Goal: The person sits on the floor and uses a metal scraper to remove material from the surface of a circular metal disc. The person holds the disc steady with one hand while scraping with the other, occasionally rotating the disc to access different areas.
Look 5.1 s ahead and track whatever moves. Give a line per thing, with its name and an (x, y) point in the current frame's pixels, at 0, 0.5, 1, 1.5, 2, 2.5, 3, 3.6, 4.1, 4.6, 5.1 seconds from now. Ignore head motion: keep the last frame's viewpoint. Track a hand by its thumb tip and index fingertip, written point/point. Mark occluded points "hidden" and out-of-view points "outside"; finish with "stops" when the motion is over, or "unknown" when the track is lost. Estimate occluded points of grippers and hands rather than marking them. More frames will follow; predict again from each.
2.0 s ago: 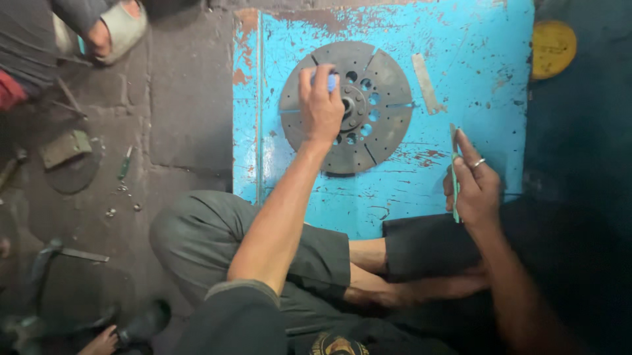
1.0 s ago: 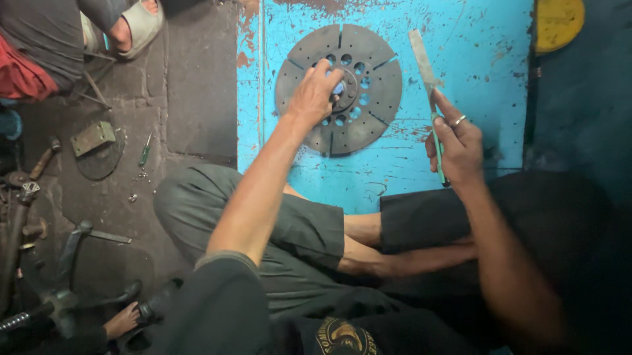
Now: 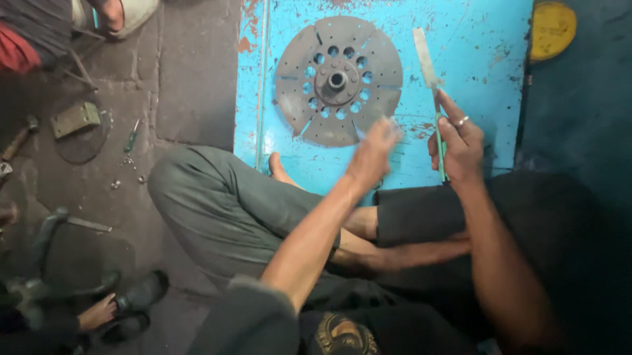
green-handled metal scraper: (439, 138) (446, 135) (427, 164) (389, 174) (403, 129) (397, 119) (395, 118) (385, 128) (395, 124) (400, 124) (401, 128)
crumpled blue rag: (389, 132) (401, 122) (374, 139) (378, 149) (294, 39) (346, 50) (353, 50) (356, 56) (357, 56) (361, 57) (363, 57)
left hand: (383, 155)/(403, 132) (394, 144)/(420, 124) (357, 131)/(370, 118) (385, 146)/(385, 129) (302, 37)/(296, 29) (359, 61)/(353, 41) (356, 63)/(363, 45) (362, 71)/(371, 55) (361, 72)/(370, 59) stops
right hand: (443, 119)/(440, 91) (450, 115)/(446, 89) (432, 154)/(448, 109) (388, 177)/(415, 128) (401, 139)/(394, 117) (399, 129)/(392, 110) (395, 132)/(385, 113) (396, 134)/(386, 114) (398, 136)/(390, 117) (398, 137)/(393, 119) (403, 139)/(396, 121)

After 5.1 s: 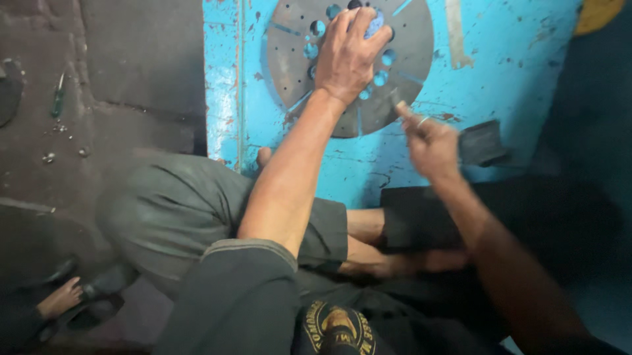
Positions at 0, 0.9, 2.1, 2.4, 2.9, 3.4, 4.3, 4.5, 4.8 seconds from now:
green-handled metal scraper: (406, 114) (403, 112) (415, 110) (423, 106) (417, 109) (407, 113) (407, 117) (392, 127) (402, 119)
right hand: (406, 127)/(400, 106) (413, 121)/(407, 99) (417, 118)/(415, 101) (420, 120)/(416, 100) (416, 119)/(413, 105) (407, 126)/(404, 103) (405, 128)/(399, 111) stops

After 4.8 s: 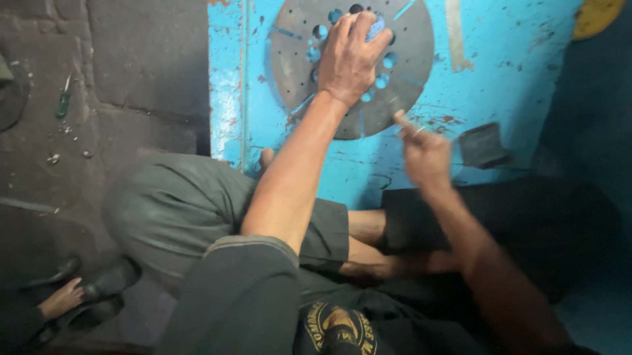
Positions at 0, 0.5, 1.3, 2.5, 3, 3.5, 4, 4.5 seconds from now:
green-handled metal scraper: (404, 122) (415, 158) (409, 162) (401, 178) (347, 251) (338, 265) (379, 227) (412, 155)
right hand: (405, 129)/(401, 111) (411, 133)/(412, 105) (411, 153)/(397, 146) (410, 187)/(388, 188) (370, 253)/(356, 274) (366, 265)/(350, 277) (392, 237)/(372, 247) (420, 167)/(412, 141)

